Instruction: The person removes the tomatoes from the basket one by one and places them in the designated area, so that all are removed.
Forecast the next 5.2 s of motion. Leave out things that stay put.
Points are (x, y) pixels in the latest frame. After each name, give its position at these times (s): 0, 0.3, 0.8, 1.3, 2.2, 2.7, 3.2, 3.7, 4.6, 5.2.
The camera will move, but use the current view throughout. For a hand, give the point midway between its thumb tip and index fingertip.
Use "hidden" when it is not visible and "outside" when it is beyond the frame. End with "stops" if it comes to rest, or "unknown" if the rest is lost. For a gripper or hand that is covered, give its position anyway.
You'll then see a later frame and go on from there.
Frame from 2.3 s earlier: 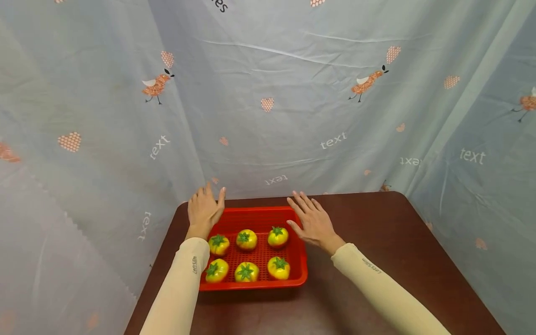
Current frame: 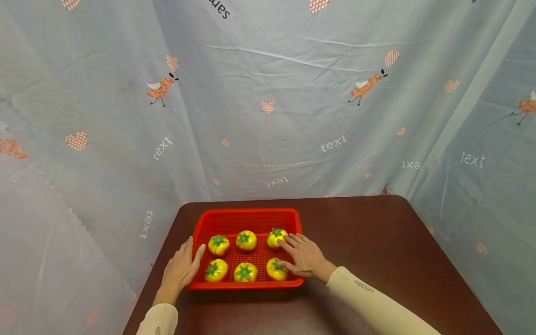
yellow tomato with green top: (277, 269) (277, 269) (277, 269) (277, 269) (277, 269) (275, 269) (275, 267) (275, 249) (280, 230) (287, 225)
left hand: (187, 241) (188, 249) (189, 256) (189, 260) stops
right hand: (267, 250) (269, 253) (268, 256) (269, 264) (266, 265) (258, 270) (258, 267) (259, 250) (264, 230) (271, 222)

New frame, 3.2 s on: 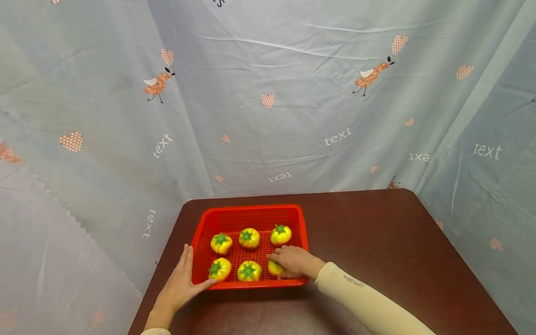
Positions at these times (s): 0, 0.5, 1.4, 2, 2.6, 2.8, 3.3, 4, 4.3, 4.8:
yellow tomato with green top: (278, 266) (278, 248) (283, 229) (289, 223) (298, 216) (303, 213) (313, 208) (322, 211) (320, 216) (317, 222)
right hand: (261, 266) (262, 249) (267, 228) (274, 220) (284, 214) (288, 212) (298, 207) (307, 210) (306, 214) (303, 221)

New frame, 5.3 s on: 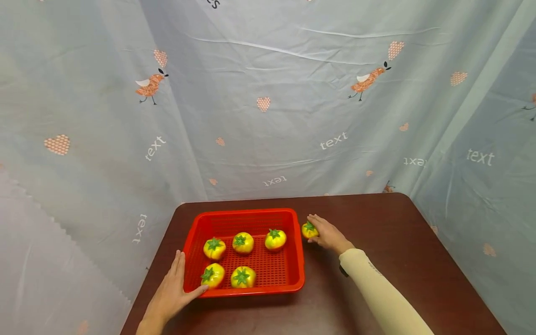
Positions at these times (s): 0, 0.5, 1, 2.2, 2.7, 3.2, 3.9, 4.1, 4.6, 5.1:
right hand: (296, 228) (296, 229) (295, 231) (296, 232) (295, 230) (290, 223) (283, 216) (278, 215) (264, 222) (258, 233)

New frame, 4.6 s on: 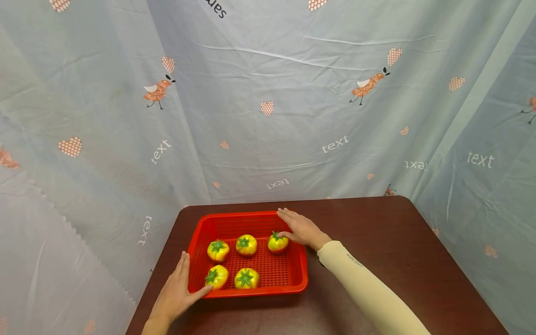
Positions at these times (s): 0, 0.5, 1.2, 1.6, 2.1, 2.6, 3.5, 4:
right hand: (267, 223) (261, 235) (261, 246) (264, 240) (264, 240) unknown

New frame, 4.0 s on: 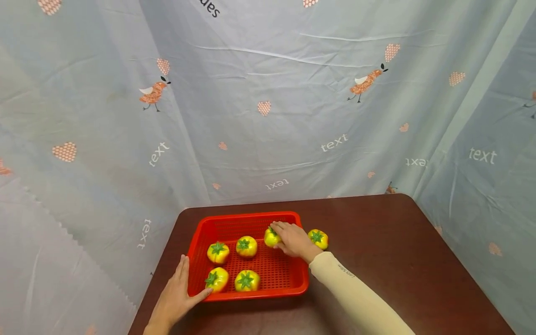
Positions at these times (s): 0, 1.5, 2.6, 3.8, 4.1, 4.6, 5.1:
yellow tomato with green top: (274, 236) (283, 224) (294, 214) (323, 211) (330, 213) (340, 222) (346, 234)
right hand: (261, 234) (271, 222) (283, 213) (311, 208) (320, 212) (329, 220) (335, 230)

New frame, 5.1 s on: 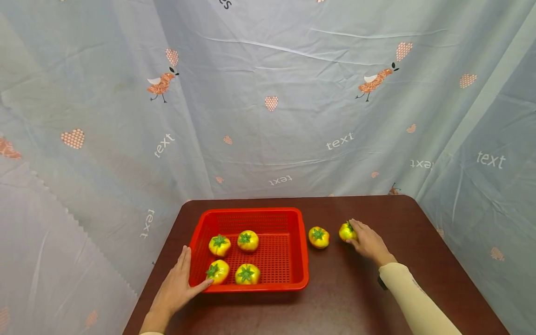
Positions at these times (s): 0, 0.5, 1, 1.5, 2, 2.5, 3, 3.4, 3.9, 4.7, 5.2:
right hand: (337, 229) (337, 234) (338, 235) (338, 235) (337, 235) (337, 235) (335, 232) (328, 225) (311, 225) (294, 226) (286, 228)

